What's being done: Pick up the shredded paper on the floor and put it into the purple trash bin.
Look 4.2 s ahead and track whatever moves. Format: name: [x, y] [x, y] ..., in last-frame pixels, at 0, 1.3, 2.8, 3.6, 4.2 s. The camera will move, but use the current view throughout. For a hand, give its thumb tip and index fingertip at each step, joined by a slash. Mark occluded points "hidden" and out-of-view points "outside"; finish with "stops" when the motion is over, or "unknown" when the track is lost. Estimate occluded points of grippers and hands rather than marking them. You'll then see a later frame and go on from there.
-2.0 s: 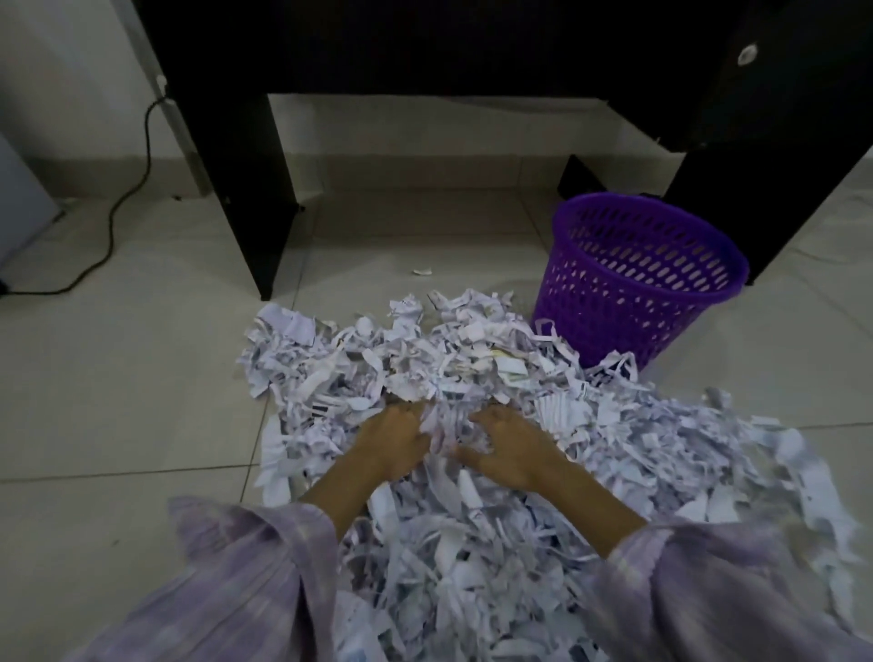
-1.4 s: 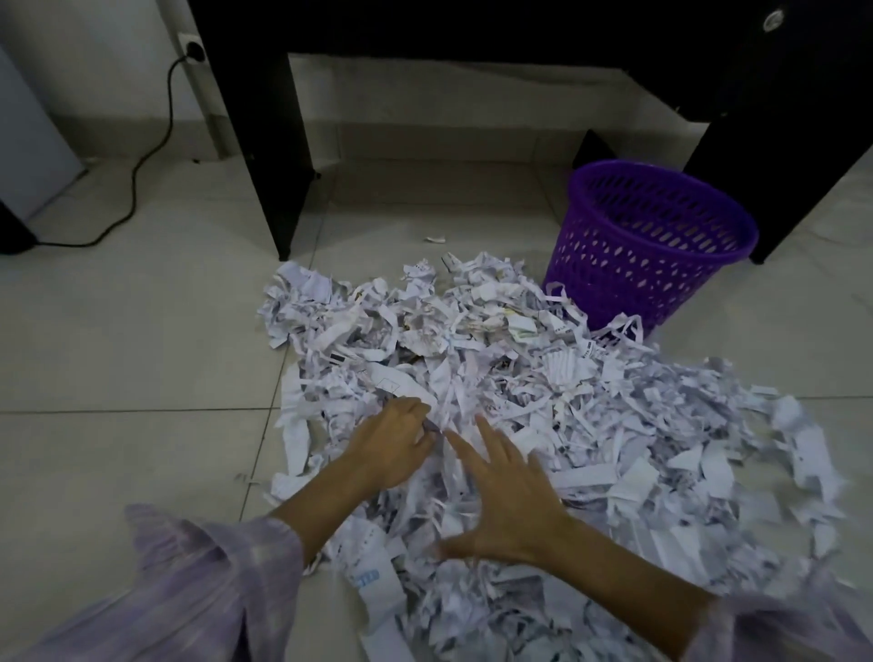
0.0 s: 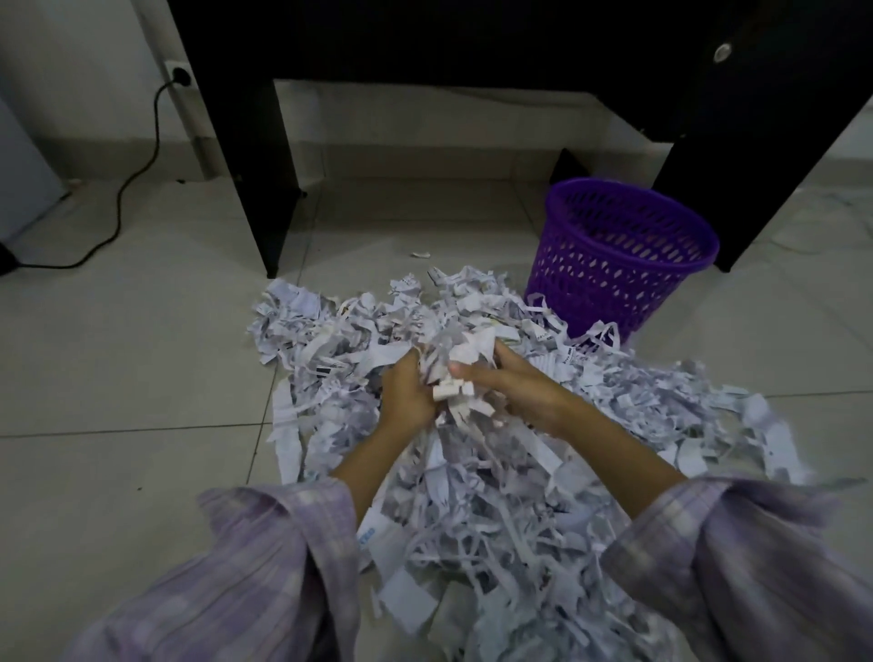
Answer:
bunch of white shredded paper: [460, 366] [451, 293] [476, 310] [515, 238] [470, 280]
left hand: [439, 385]/[434, 357] [444, 365]/[450, 358] [485, 387]/[445, 370] [448, 412]/[396, 350] [448, 338]/[440, 329]
right hand: [449, 367]/[454, 348] [479, 282]/[474, 269] [491, 277]/[499, 273] [557, 197]/[550, 202] [507, 277]/[500, 284]

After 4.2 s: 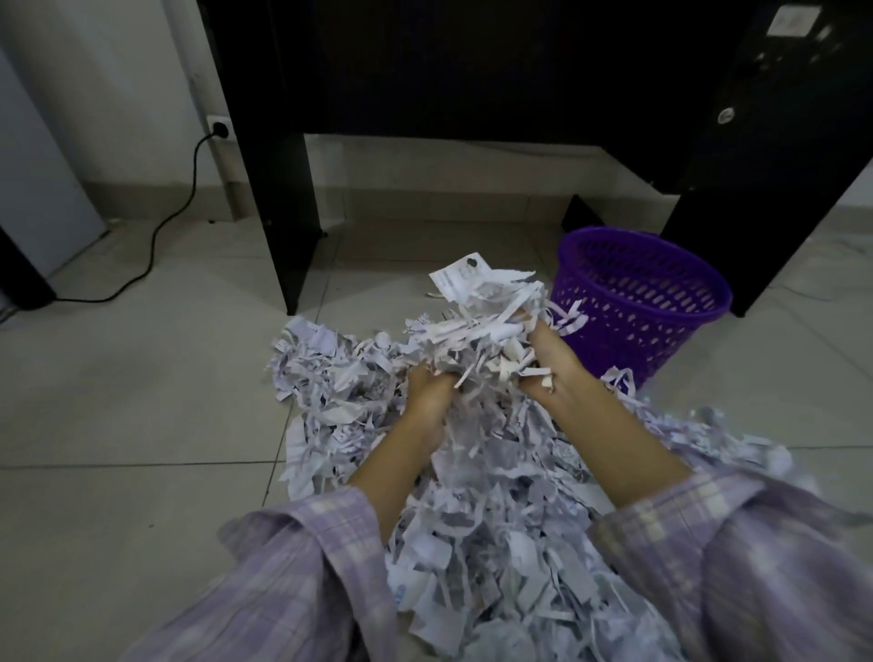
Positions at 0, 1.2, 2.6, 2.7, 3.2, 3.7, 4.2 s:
bunch of white shredded paper: [487, 328] [474, 332] [483, 252] [493, 260] [515, 304] [533, 278] [644, 205]
left hand: [464, 383]/[456, 373] [445, 370]/[453, 370] [469, 299]/[486, 303] [483, 292]/[507, 300] [478, 344]/[478, 342] [502, 306]/[513, 310] [601, 232]/[593, 234]
right hand: [523, 325]/[516, 333] [489, 322]/[491, 332] [532, 248]/[506, 264] [538, 258]/[515, 272] [531, 289]/[515, 310] [562, 287]/[550, 290] [672, 202]/[660, 206]

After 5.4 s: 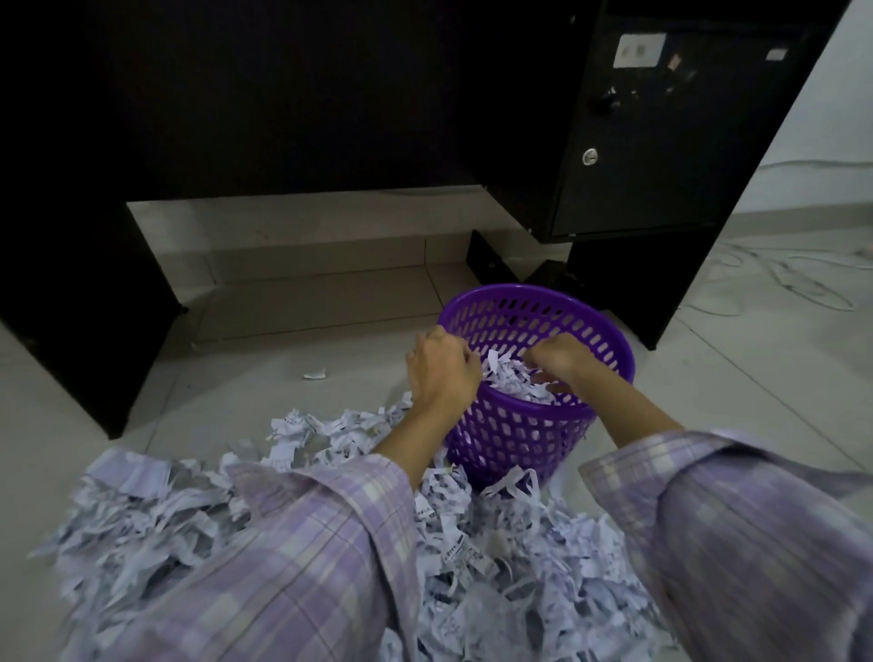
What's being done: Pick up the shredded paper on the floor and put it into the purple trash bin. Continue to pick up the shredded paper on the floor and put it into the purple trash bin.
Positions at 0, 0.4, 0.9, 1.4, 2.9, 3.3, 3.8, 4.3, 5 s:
bunch of white shredded paper: hidden hidden hidden hidden [269, 625] [278, 619] [275, 639] [268, 616] [291, 575]
left hand: [467, 345]/[464, 352] [460, 346]/[458, 339] [351, 451]/[361, 450] [253, 632]/[257, 612] [259, 606]/[241, 616] [248, 585]/[243, 588] [243, 583]/[258, 589] [213, 587]/[185, 580] [269, 613]/[250, 570]
right hand: [529, 358]/[527, 364] [496, 349]/[492, 361] [414, 419]/[405, 443] outside/[303, 621] outside/[316, 555] outside/[303, 586] outside/[248, 645] outside/[304, 603] [310, 587]/[309, 585]

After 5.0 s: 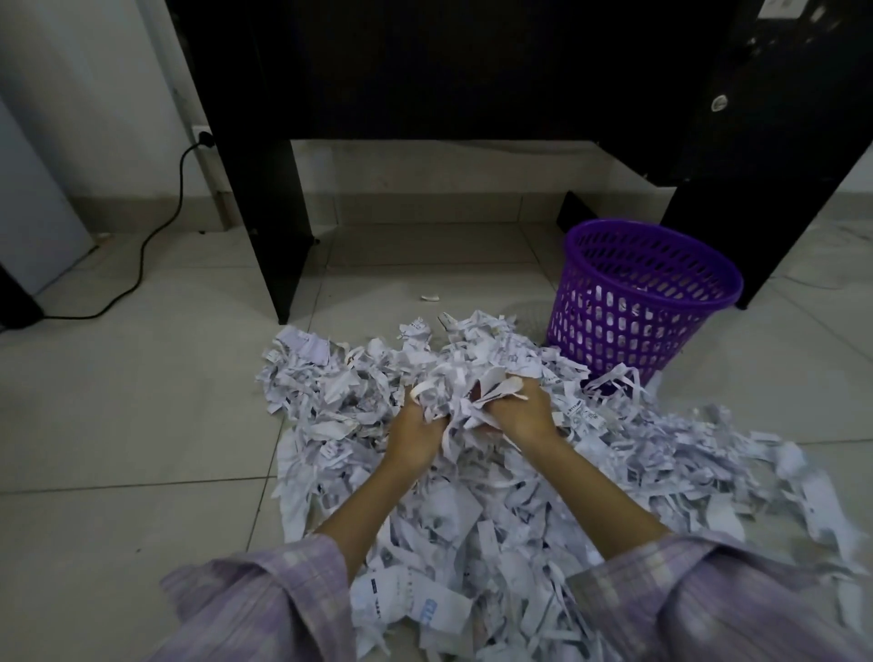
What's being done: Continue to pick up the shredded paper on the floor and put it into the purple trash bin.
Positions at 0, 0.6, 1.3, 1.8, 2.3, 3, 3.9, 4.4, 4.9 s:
bunch of white shredded paper: [461, 393] [453, 394] [454, 372] [480, 376] [487, 382] [475, 384] [511, 363] [547, 386] [534, 382]
left hand: [450, 411]/[427, 391] [447, 416]/[427, 405] [447, 394]/[435, 388] [481, 424]/[438, 348] [468, 376]/[486, 384] [439, 364]/[479, 368] [484, 341]/[498, 357] [538, 365]/[529, 374] [529, 355]/[528, 354]
right hand: [475, 402]/[474, 402] [478, 412]/[469, 392] [488, 345]/[449, 360] [449, 387]/[452, 387] [473, 362]/[476, 365] [473, 369]/[472, 374] [494, 388]/[511, 357] [511, 413]/[515, 379] [532, 343]/[507, 360]

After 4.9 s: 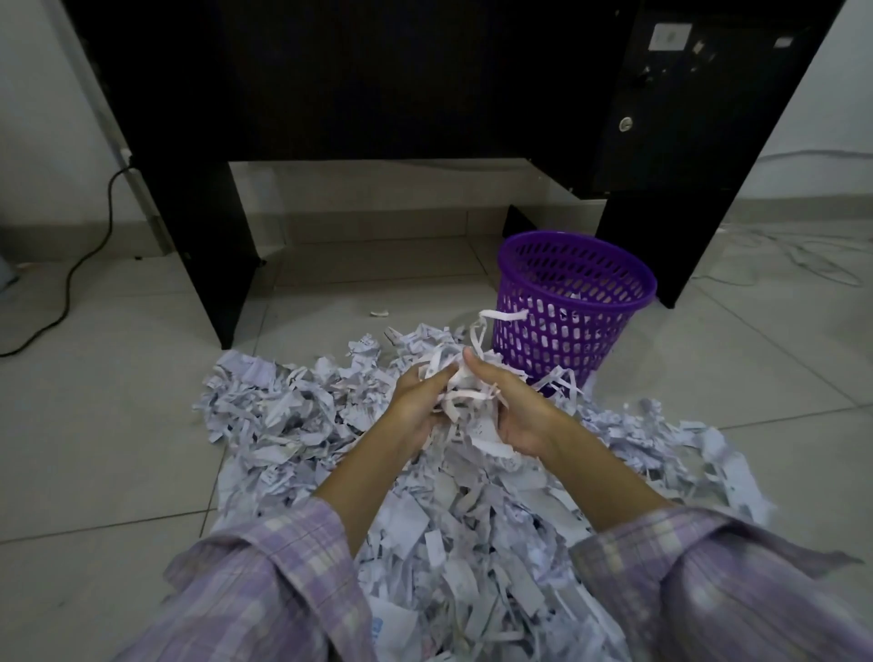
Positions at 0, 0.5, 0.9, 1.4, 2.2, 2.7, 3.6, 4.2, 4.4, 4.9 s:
bunch of white shredded paper: [467, 389] [480, 375] [550, 272] [575, 229] [557, 318] [559, 325] [550, 316] stops
bunch of white shredded paper: hidden hidden hidden hidden hidden hidden hidden [427, 455] [430, 460] [430, 407]
left hand: [459, 363]/[459, 362] [485, 335]/[458, 332] [516, 257]/[500, 269] [545, 284]/[531, 279] [544, 286]/[536, 276] [537, 295]/[529, 280] [429, 381]/[418, 369] [415, 464]/[387, 434] [425, 469]/[398, 435] [429, 393]/[402, 394]
right hand: [456, 352]/[439, 369] [472, 344]/[467, 359] [550, 247]/[557, 252] [563, 215]/[579, 210] [545, 326]/[534, 324] [541, 317]/[530, 316] [462, 391]/[471, 346] [434, 511]/[443, 449] [439, 495]/[443, 464] [417, 423]/[413, 401]

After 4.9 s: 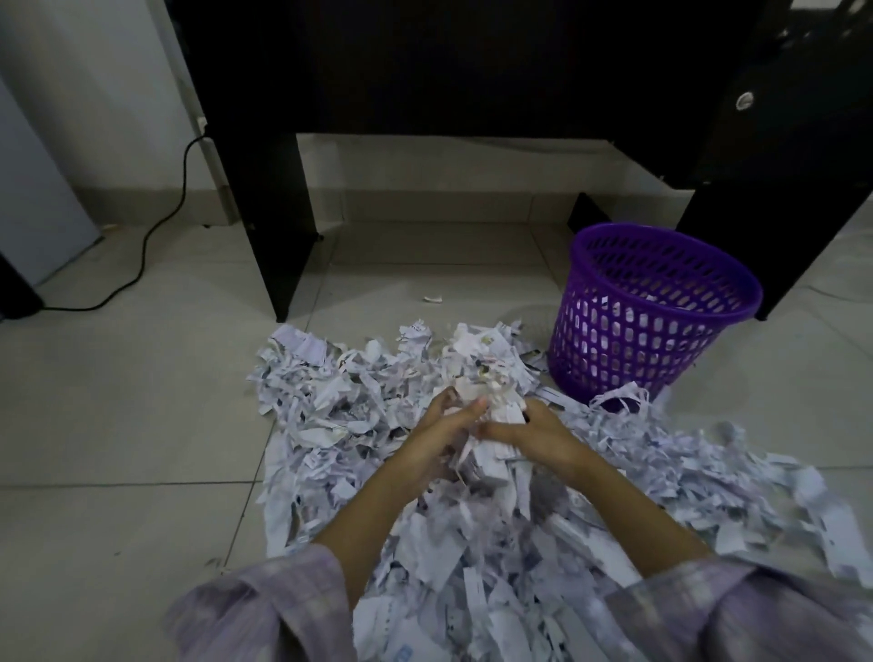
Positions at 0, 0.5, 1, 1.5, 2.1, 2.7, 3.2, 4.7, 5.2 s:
bunch of white shredded paper: [488, 410] [473, 434] [481, 411] [498, 383] [492, 385] [495, 391] [479, 383] hidden hidden
left hand: [491, 396]/[457, 391] [465, 418]/[454, 412] [449, 398]/[434, 395] [439, 400]/[450, 408] [484, 359]/[498, 376] [474, 371]/[468, 383] [467, 358]/[441, 375] unknown
right hand: [473, 426]/[470, 401] [458, 443]/[463, 404] [488, 385]/[501, 385] [500, 387]/[501, 373] [477, 366]/[490, 355] [550, 400]/[545, 373] [525, 357]/[468, 382] unknown

